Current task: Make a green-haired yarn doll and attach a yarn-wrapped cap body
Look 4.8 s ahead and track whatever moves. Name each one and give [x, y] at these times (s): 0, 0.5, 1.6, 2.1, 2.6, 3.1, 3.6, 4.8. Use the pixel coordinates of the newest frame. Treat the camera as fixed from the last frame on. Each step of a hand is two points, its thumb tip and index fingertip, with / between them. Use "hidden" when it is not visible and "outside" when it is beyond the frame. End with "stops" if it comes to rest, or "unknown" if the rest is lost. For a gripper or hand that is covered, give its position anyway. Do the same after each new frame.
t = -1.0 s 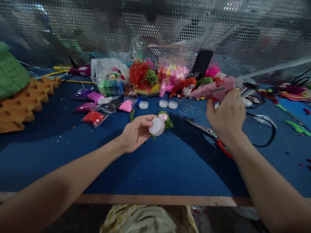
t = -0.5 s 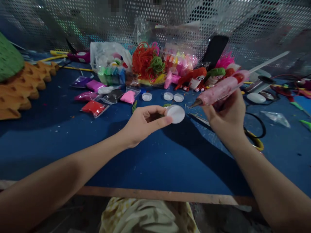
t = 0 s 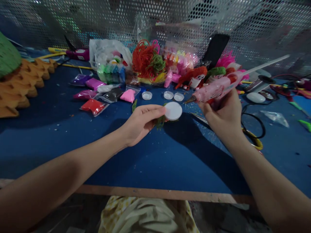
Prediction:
white plastic bottle cap: [173, 111] [174, 113] [174, 113] [173, 113] [172, 113] [164, 110] [174, 117] [168, 119]
pink hot glue gun: [218, 88] [217, 90] [215, 89] [216, 89] [221, 88] [209, 101] [204, 102] [204, 102]
short green yarn piece: [160, 122] [161, 123] [161, 123] [160, 123] [159, 123] [163, 128] [165, 133] [172, 129]
left hand: [170, 109]/[170, 115] [172, 110]/[169, 118] [173, 111]/[170, 116] [171, 110]/[170, 116] [170, 109]/[167, 116] [160, 107]/[162, 117] [168, 116]/[175, 120] [165, 112]/[171, 116]
right hand: [201, 101]/[208, 87] [202, 102]/[205, 92] [207, 103]/[205, 92] [206, 103]/[207, 95] [211, 99]/[226, 80] [203, 101]/[206, 97] [179, 122]/[175, 122] [183, 119]/[183, 124]

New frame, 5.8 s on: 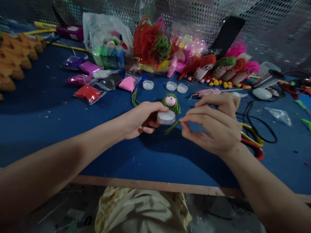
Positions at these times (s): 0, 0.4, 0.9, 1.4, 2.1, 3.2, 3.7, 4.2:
white plastic bottle cap: [166, 117] [167, 119] [167, 117] [172, 108] [174, 108] [174, 109] [172, 112] [172, 116]
short green yarn piece: [172, 127] [173, 129] [174, 126] [181, 112] [183, 111] [184, 108] [182, 118] [181, 120]
left hand: [170, 109]/[162, 116] [170, 111]/[162, 117] [170, 109]/[164, 116] [171, 100]/[170, 109] [176, 102]/[173, 109] [176, 102]/[172, 110] [176, 102]/[173, 113] [176, 105]/[171, 118]
right hand: [182, 117]/[182, 123] [181, 118]/[181, 122] [181, 117]/[176, 118] [182, 115]/[183, 103] [189, 109]/[184, 106] [189, 110]/[183, 106] [183, 111]/[172, 122] [178, 120]/[182, 130]

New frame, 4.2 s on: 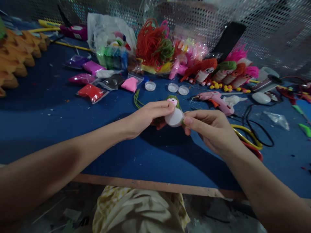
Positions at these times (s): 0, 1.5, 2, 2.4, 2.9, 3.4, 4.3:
white plastic bottle cap: [174, 117] [174, 114] [174, 110] [175, 113] [174, 111] [176, 113] [178, 116]
short green yarn piece: [183, 121] [184, 118] [184, 115] [185, 114] [184, 114] [185, 113] hidden
left hand: [179, 107]/[173, 119] [178, 105]/[176, 114] [175, 102]/[172, 111] [181, 105]/[173, 113] [177, 101]/[174, 111] [183, 105]/[178, 114] [183, 111]/[182, 107]
right hand: [181, 121]/[183, 131] [185, 117]/[180, 113] [194, 114]/[189, 110] [186, 116]/[182, 114] [195, 116]/[187, 107] [184, 118]/[183, 113] [184, 118]/[191, 115]

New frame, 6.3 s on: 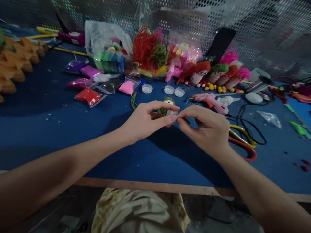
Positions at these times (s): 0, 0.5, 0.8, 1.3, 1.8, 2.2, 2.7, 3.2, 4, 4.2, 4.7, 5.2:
short green yarn piece: [175, 117] [175, 117] [176, 115] [181, 114] [183, 115] [180, 113] [182, 121] [183, 118] [178, 111] [179, 112] stops
left hand: [180, 118]/[180, 110] [177, 117]/[176, 111] [178, 113]/[180, 106] [175, 122]/[177, 104] [181, 126]/[177, 106] [174, 118]/[175, 100] [179, 125]/[177, 107] [176, 119]/[173, 105] [179, 114]/[171, 111] [181, 119]/[171, 115] [183, 131]/[170, 120] [180, 122]/[170, 106]
right hand: [179, 118]/[174, 121] [176, 122]/[173, 118] [178, 119]/[174, 114] [183, 114]/[181, 114] [191, 123]/[178, 119] [191, 103]/[181, 110] [181, 113]/[180, 119] [183, 110]/[178, 117] [178, 116]/[176, 102] [180, 115]/[172, 110] [181, 119]/[179, 124] [181, 117]/[182, 100]

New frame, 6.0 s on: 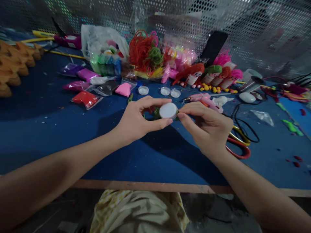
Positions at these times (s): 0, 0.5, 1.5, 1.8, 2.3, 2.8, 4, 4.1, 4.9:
white plastic bottle cap: [169, 111] [165, 109] [173, 115] [174, 116] [180, 131] [179, 130] [165, 123] [164, 122] [168, 125]
short green yarn piece: [177, 115] [174, 113] [182, 119] hidden hidden hidden hidden hidden hidden
bunch of green yarn strands: [130, 98] [130, 98] [130, 98] [130, 98] [130, 98] [130, 98] [143, 116] [143, 116] [177, 111]
left hand: [171, 122]/[172, 103] [169, 118]/[167, 101] [169, 105]/[173, 105] [171, 107]/[170, 103] [174, 128]/[173, 111] [175, 127]/[173, 113] [134, 99]/[134, 91] [131, 99]/[126, 90] [172, 118]/[163, 100]
right hand: [180, 115]/[177, 116] [178, 117]/[171, 115] [185, 114]/[176, 123] [181, 119]/[176, 123] [193, 132]/[181, 132] [189, 131]/[179, 130] [162, 127]/[165, 119] [163, 123]/[165, 118] [170, 117]/[170, 115]

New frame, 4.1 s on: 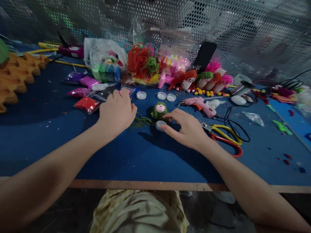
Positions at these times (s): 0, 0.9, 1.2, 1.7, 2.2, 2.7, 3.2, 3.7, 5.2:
bunch of green yarn strands: [141, 119] [170, 114] [169, 114] [170, 113] [179, 113] [166, 117] [164, 119] [165, 118] [168, 120]
single green yarn strand: hidden hidden hidden [145, 93] [128, 104] stops
left hand: [131, 104]/[125, 96] [168, 120]/[160, 105] [166, 119]/[157, 107] [143, 101]/[140, 96] [170, 118]/[171, 114] [171, 124]/[167, 123] [167, 123]/[166, 117] [165, 113]/[163, 115] [174, 127]/[170, 114]
right hand: [160, 126]/[162, 121] [166, 120]/[165, 117] [167, 118]/[167, 117] [173, 113]/[176, 112] [171, 116]/[170, 112] [171, 116]/[166, 113] [168, 118]/[166, 118] [172, 117]/[170, 117] [169, 119]/[171, 122]

